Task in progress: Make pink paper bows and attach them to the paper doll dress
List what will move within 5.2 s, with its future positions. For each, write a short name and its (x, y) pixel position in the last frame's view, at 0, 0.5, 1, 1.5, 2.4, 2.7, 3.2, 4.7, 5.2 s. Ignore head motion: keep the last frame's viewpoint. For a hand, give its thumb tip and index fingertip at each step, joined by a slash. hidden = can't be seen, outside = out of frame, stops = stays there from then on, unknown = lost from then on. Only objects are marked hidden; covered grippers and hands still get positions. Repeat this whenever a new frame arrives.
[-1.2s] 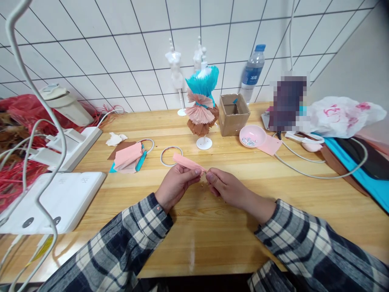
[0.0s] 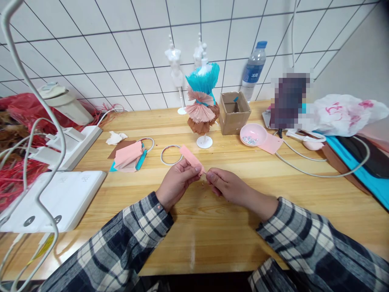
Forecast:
black thread snips: (205, 173) (206, 173) (205, 175) (206, 171) (205, 173) (205, 174) (205, 176) (220, 169) (215, 165)
right hand: (206, 173)/(211, 186) (206, 173)/(213, 187) (204, 175)/(214, 188) (207, 171)/(212, 187) (207, 173)/(212, 186) (206, 174)/(213, 188) (205, 177)/(214, 189) (207, 173)/(209, 175) (215, 164)/(212, 172)

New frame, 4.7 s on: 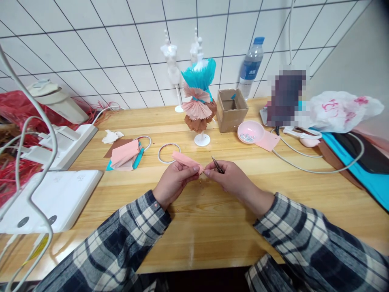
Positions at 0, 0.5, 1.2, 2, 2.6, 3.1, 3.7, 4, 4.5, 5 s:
pink paper sheet: (187, 161) (183, 161) (186, 160) (170, 152) (163, 151) stops
black thread snips: (218, 166) (213, 163) (205, 168) (212, 178) (233, 153) stops
left hand: (201, 168)/(201, 169) (198, 165)/(197, 163) (200, 167)/(200, 167) (182, 155)/(181, 154) (176, 154)/(175, 153) stops
right hand: (204, 170)/(206, 173) (212, 161)/(209, 170) (204, 171)/(205, 178) (206, 177)/(207, 171) (195, 172)/(195, 155) (210, 200)/(210, 172) (197, 210)/(190, 182) (179, 253)/(164, 219) (201, 208)/(189, 191) (198, 195)/(192, 187)

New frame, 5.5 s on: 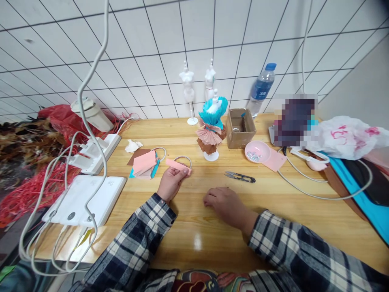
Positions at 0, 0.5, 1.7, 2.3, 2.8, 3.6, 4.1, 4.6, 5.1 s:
pink paper sheet: (178, 165) (180, 165) (182, 167) (183, 167) (201, 174) (215, 177) (210, 172) (207, 174) (217, 185)
left hand: (189, 170)/(187, 168) (190, 170)/(189, 169) (192, 171)/(190, 170) (193, 173)/(190, 170) (210, 185)/(206, 182) (209, 181)/(206, 186) (198, 173)/(196, 178) (192, 169)/(193, 171) (176, 165)/(189, 155)
right hand: (208, 202)/(207, 204) (252, 122)/(248, 124) (229, 185)/(228, 187) (244, 121)/(242, 115) (207, 190)/(210, 179) (215, 186)/(217, 174) (226, 176)/(227, 173) (222, 178)/(224, 178) (232, 191)/(229, 185)

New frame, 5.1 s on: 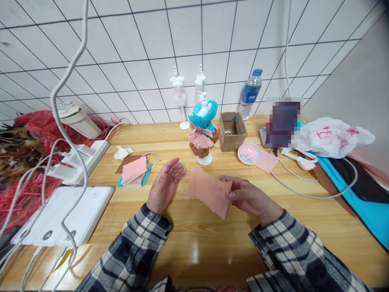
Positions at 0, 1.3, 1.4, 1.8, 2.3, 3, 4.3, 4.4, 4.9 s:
pink paper sheet: (210, 191) (209, 202) (209, 204) (213, 213) (201, 196) (196, 186) (199, 189) stops
black thread snips: (230, 180) (230, 180) (230, 180) (228, 180) (226, 180) (225, 177) (212, 194) stops
left hand: (167, 172)/(180, 161) (205, 218)/(202, 195) (202, 221)/(198, 185) (213, 217)/(212, 218) (202, 194)/(203, 196) (197, 186)/(201, 184) (200, 186)/(203, 188) stops
right hand: (226, 197)/(223, 190) (209, 195)/(210, 195) (208, 198)/(209, 197) (209, 188)/(210, 187) (223, 181)/(223, 178) (225, 179)/(227, 181) (212, 192)/(216, 209) stops

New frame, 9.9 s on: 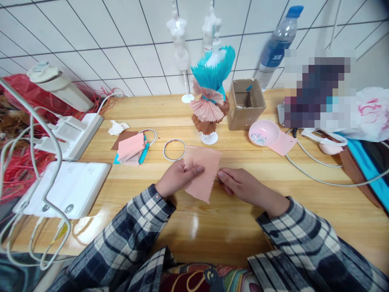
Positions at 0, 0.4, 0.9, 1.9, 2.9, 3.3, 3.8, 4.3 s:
pink paper sheet: (203, 173) (203, 174) (203, 174) (204, 174) (201, 171) (201, 172) (210, 179) (215, 167)
black thread snips: (218, 176) (217, 179) (217, 178) (217, 178) (219, 172) (220, 169) (236, 162) (244, 157)
left hand: (206, 169)/(206, 171) (206, 170)/(206, 171) (206, 170)/(206, 171) (206, 170)/(206, 172) (203, 164)/(206, 164) (203, 165)/(205, 168) (209, 175)/(206, 179) (208, 172)/(204, 174)
right hand: (218, 174)/(224, 188) (216, 176)/(222, 188) (217, 177)/(222, 188) (216, 177)/(217, 186) (220, 170)/(223, 181) (223, 165)/(223, 174) (223, 166)/(230, 171) (232, 156)/(233, 163)

